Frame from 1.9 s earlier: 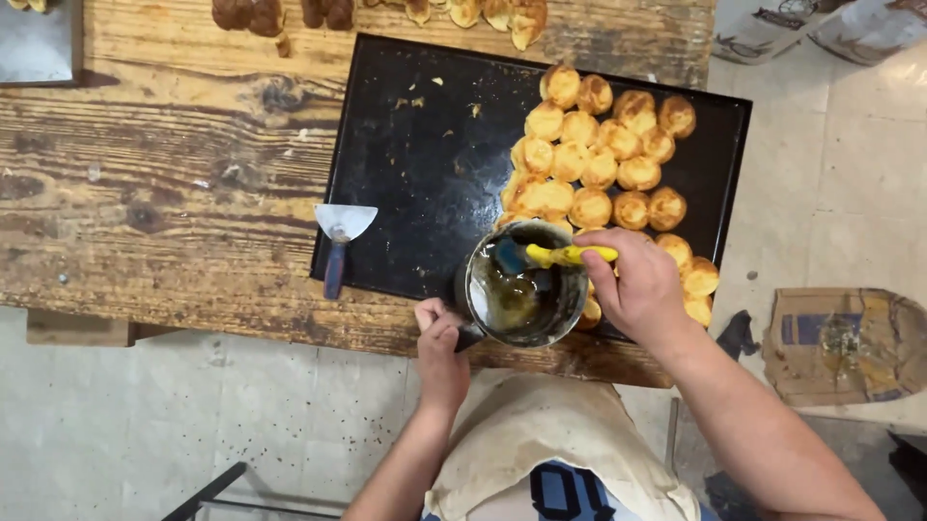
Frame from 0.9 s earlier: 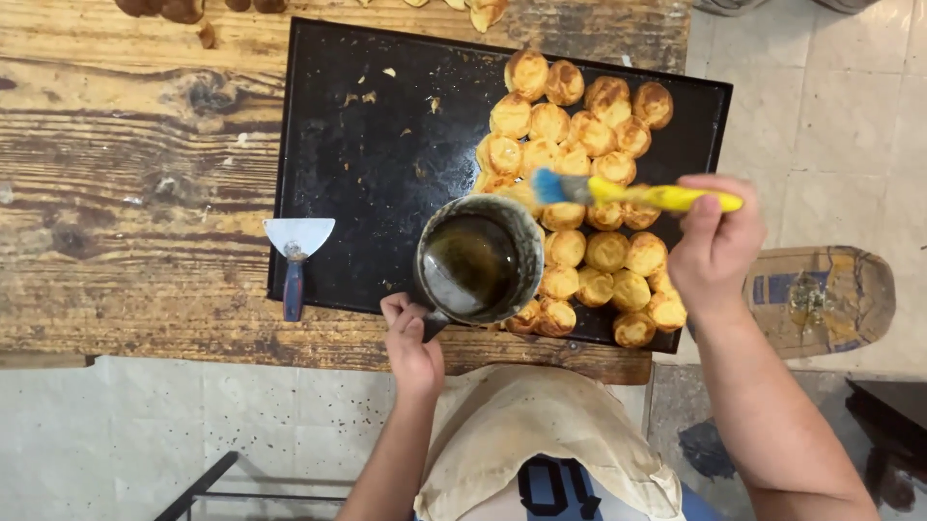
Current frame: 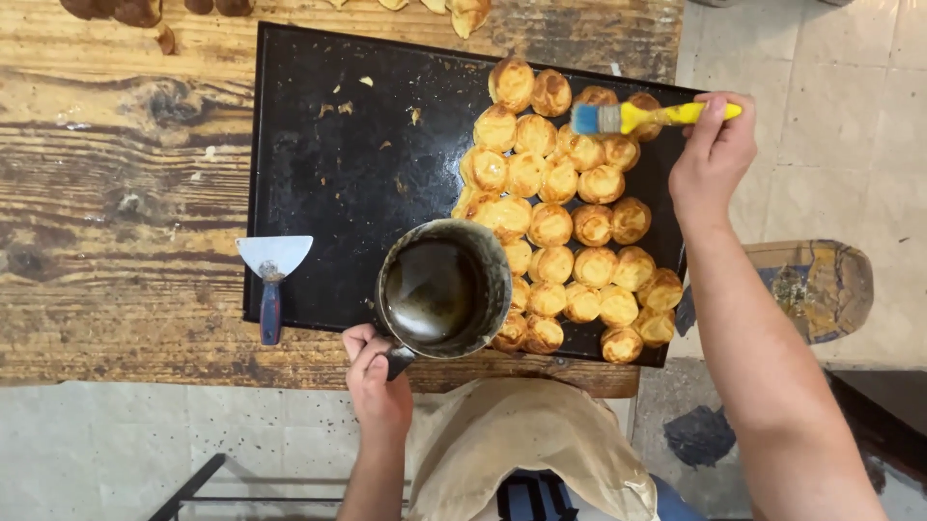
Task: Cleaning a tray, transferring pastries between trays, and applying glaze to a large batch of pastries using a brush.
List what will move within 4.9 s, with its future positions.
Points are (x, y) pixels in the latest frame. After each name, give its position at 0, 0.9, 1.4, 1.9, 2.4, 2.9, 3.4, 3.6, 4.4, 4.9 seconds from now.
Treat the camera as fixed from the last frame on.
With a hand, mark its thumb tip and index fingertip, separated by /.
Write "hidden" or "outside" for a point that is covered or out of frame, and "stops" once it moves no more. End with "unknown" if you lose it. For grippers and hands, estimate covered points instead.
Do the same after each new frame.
dark metal glaze pot with handle: (443, 289) (454, 279) (447, 276) (451, 260) (482, 225) (466, 212) (459, 245) (461, 249) (440, 274) (433, 289)
yellow brush with blue bristles: (652, 116) (597, 69) (561, 50) (620, 156) (531, 209) (612, 79) (650, 82) (647, 106) (563, 139) (559, 152)
left hand: (381, 355)/(397, 366) (391, 340)/(407, 356) (386, 338)/(399, 355) (390, 324)/(405, 341) (416, 286)/(404, 309) (406, 277)/(415, 300) (396, 305)/(406, 329) (397, 311)/(408, 332) (381, 336)/(396, 363) (374, 355)/(392, 369)
right hand: (721, 101)/(702, 103) (662, 50)/(643, 52) (606, 20)/(599, 29) (699, 146)/(684, 139) (562, 194)/(551, 185) (672, 56)/(657, 59) (727, 66)/(707, 73) (722, 98)/(702, 101) (622, 117)/(608, 117) (609, 128)/(598, 130)

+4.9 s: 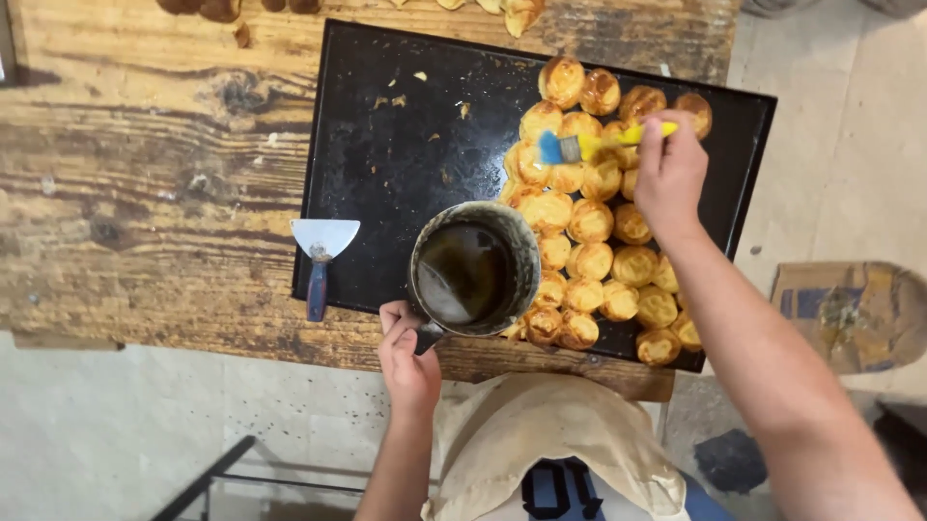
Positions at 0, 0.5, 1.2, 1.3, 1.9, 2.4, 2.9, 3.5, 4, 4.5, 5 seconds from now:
dark metal glaze pot with handle: (474, 269) (508, 275) (497, 305) (493, 309) (493, 320) (501, 320) (502, 323) (519, 323) (523, 319) (545, 321) (554, 327)
yellow brush with blue bristles: (605, 142) (569, 281) (652, 256) (675, 256) (737, 247) (711, 266) (752, 265) (713, 264) (689, 295) (720, 364) (671, 331)
left hand: (414, 327)/(429, 343) (441, 328)/(450, 341) (427, 360)/(434, 370) (423, 365)/(433, 374) (420, 373)/(433, 388) (426, 371)/(431, 384) (427, 374)/(436, 387) (445, 374)/(450, 386) (448, 368)/(454, 381) (469, 364)/(477, 381) (477, 370)/(478, 380)
right hand: (658, 119)/(647, 121) (602, 276)/(591, 266) (718, 253)/(699, 248) (745, 258)/(723, 250) (810, 256)/(791, 247) (776, 272)/(761, 265) (823, 278)/(804, 273) (779, 266)/(761, 261) (745, 293)/(734, 286) (821, 394)/(801, 382) (762, 333)/(729, 321)

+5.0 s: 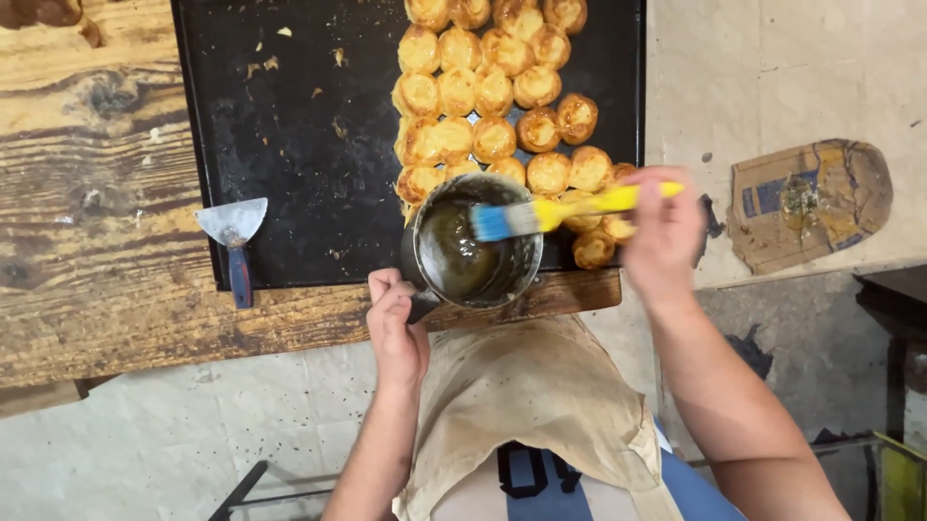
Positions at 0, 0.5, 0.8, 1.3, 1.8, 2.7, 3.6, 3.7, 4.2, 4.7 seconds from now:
dark metal glaze pot with handle: (474, 242) (441, 260) (442, 262) (455, 256) (481, 242) (512, 228) (505, 236) (509, 239) (529, 248) (492, 254)
yellow brush with blue bristles: (575, 207) (609, 212) (613, 230) (639, 217) (692, 218) (713, 181) (715, 242) (715, 247) (615, 227) (687, 246)
left hand: (405, 301)/(412, 313) (377, 323)/(388, 337) (373, 327)/(386, 341) (386, 313)/(405, 316) (409, 292)/(424, 308) (441, 274)/(443, 290) (433, 286)/(443, 303) (441, 286)/(453, 301) (461, 295)/(463, 307) (423, 311)/(430, 321)
right hand: (655, 180)/(628, 180) (684, 198)/(658, 198) (664, 216)/(649, 215) (691, 204)/(679, 205) (798, 211)/(773, 209) (786, 177)/(764, 174) (794, 241)/(775, 242) (821, 252)/(799, 253) (681, 206)/(653, 202) (755, 243)/(738, 240)

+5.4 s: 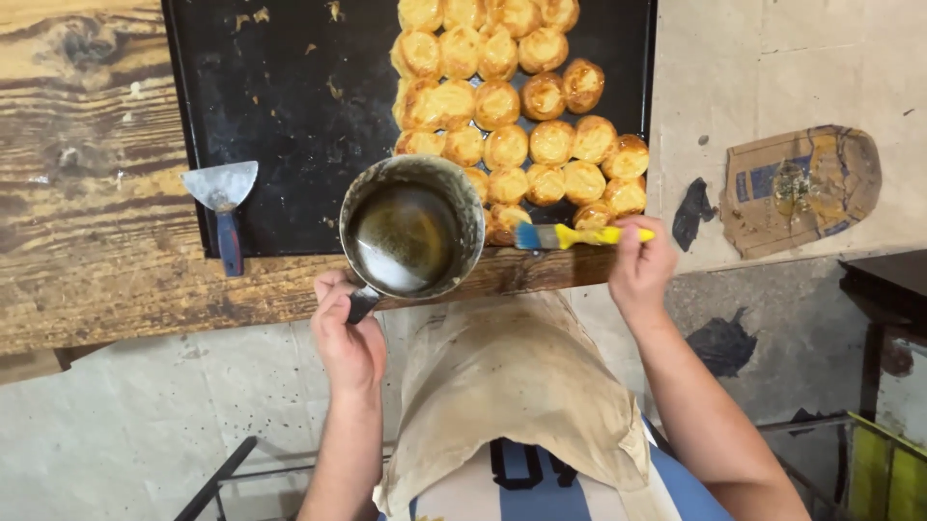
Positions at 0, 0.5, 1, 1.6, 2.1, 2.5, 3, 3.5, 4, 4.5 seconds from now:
dark metal glaze pot with handle: (411, 229) (387, 247) (365, 263) (374, 255) (316, 257) (332, 256) (385, 242) (395, 234) (362, 226) (366, 209)
yellow brush with blue bristles: (582, 236) (549, 217) (531, 255) (460, 236) (492, 224) (535, 236) (492, 246) (491, 186) (506, 137) (503, 60)
left hand: (342, 298)/(359, 311) (316, 311)/(330, 326) (304, 328)/(318, 340) (311, 310)/(328, 320) (260, 327)/(280, 342) (277, 326)/(295, 335) (323, 300)/(336, 311) (333, 284)/(338, 301) (301, 281)/(305, 307) (305, 267)/(298, 293)
right hand: (634, 223)/(618, 218) (595, 201)/(587, 199) (613, 248)/(593, 241) (525, 215)/(505, 211) (548, 212)/(533, 211) (589, 220)/(575, 219) (566, 253)/(554, 234) (556, 163)/(542, 158) (564, 115)/(550, 113) (557, 39)/(549, 38)

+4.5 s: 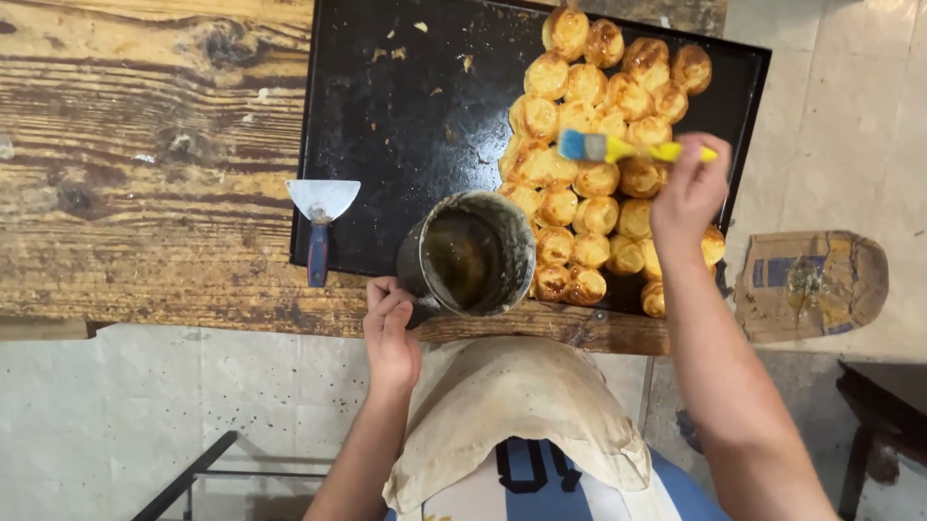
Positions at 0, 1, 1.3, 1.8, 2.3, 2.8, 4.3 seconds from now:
dark metal glaze pot with handle: (471, 255) (463, 246) (460, 245) (464, 241) (462, 229) (466, 227) (502, 211)
yellow brush with blue bristles: (634, 149) (606, 102) (601, 120) (683, 45) (684, 19) (716, 55) (801, 46)
left hand: (403, 299)/(391, 323) (398, 305)/(401, 317) (397, 301)/(406, 318) (399, 293)/(408, 311) (401, 283)/(412, 298) (404, 281)/(413, 298) (438, 256)/(441, 273)
right hand: (696, 146)/(683, 140) (663, 83)/(649, 89) (650, 95)/(640, 104) (760, 25)/(736, 33) outside (794, 33)/(775, 37) (894, 43)/(863, 50)

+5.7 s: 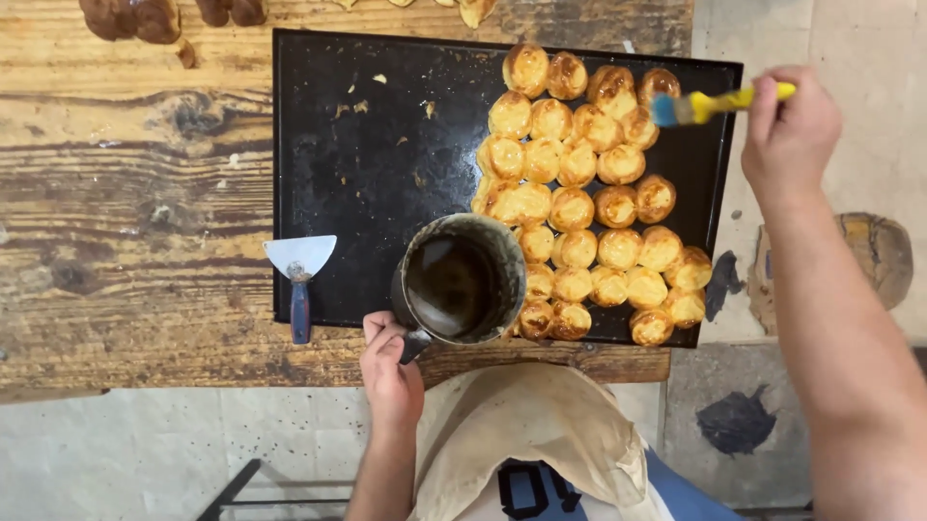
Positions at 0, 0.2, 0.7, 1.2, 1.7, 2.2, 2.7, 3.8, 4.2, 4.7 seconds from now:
dark metal glaze pot with handle: (461, 279) (461, 275) (459, 274) (496, 241) (512, 217) (450, 245) (419, 270) (448, 310) (423, 312) (401, 325)
yellow brush with blue bristles: (721, 103) (707, 122) (722, 155) (547, 257) (713, 179) (733, 176) (709, 180) (519, 311) (565, 289) (559, 142)
left hand: (398, 338)/(407, 358) (399, 331)/(409, 352) (395, 329)/(407, 348) (420, 292)/(429, 306) (435, 262)/(438, 277) (379, 303)/(393, 313) (351, 339)/(364, 353) (386, 361)/(390, 373) (355, 364)/(362, 375) (338, 386)/(333, 405)
right hand: (768, 74)/(758, 83) (766, 100)/(751, 106) (797, 149)/(776, 151) (583, 256)/(577, 252) (806, 178)/(783, 174) (807, 177)/(784, 174) (761, 168)/(745, 170) (574, 297)/(557, 287) (612, 277)/(603, 273) (596, 109)/(593, 111)

